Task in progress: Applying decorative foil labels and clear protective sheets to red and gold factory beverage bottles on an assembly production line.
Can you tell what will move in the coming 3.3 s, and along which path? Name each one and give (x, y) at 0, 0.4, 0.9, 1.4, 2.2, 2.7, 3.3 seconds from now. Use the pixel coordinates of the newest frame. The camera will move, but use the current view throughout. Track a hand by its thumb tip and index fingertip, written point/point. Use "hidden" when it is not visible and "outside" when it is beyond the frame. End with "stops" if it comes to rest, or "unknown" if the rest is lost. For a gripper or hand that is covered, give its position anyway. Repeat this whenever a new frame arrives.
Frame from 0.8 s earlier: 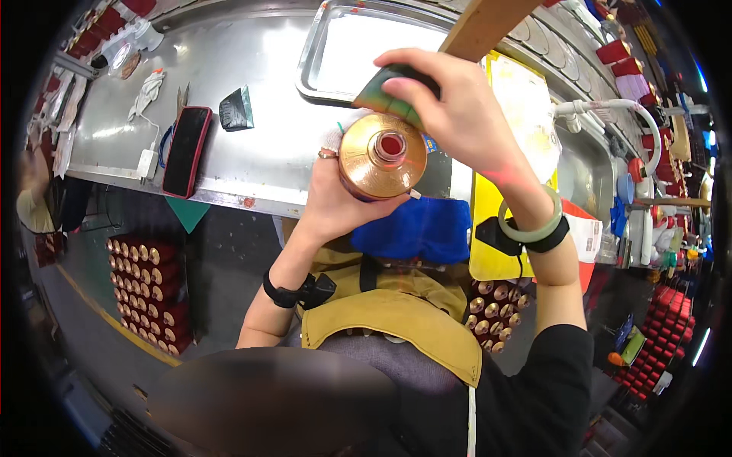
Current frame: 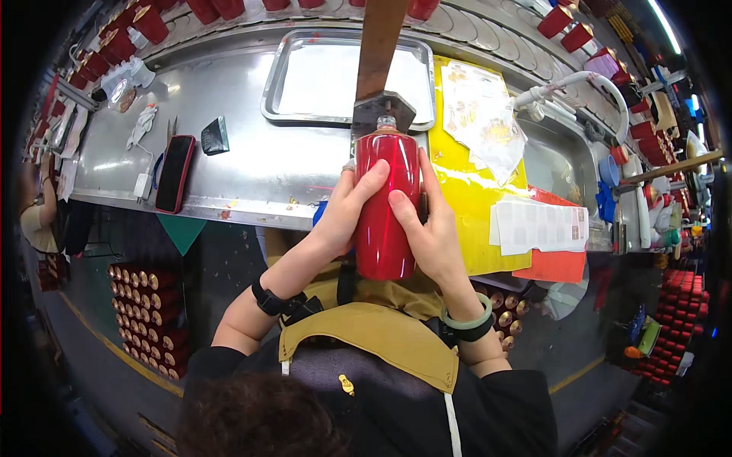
red bottle with gold top: (385, 200) (380, 177) (375, 179) (374, 178) (381, 178) (372, 179) (381, 180)
clear gold foil label: hidden hidden (504, 140) (522, 133) (533, 167) (530, 175) (525, 128)
left hand: (380, 162)/(388, 163) (366, 142)/(362, 129) (388, 177)/(372, 147) (385, 177)/(361, 137) (396, 175)/(369, 134) (387, 177)/(357, 136) (399, 179)/(366, 138)
right hand: (393, 194)/(423, 151) (397, 172)/(415, 141) (518, 133)/(523, 136) (544, 129)/(545, 127) (541, 153)/(541, 152) (535, 177)/(523, 160) (540, 126)/(538, 120)

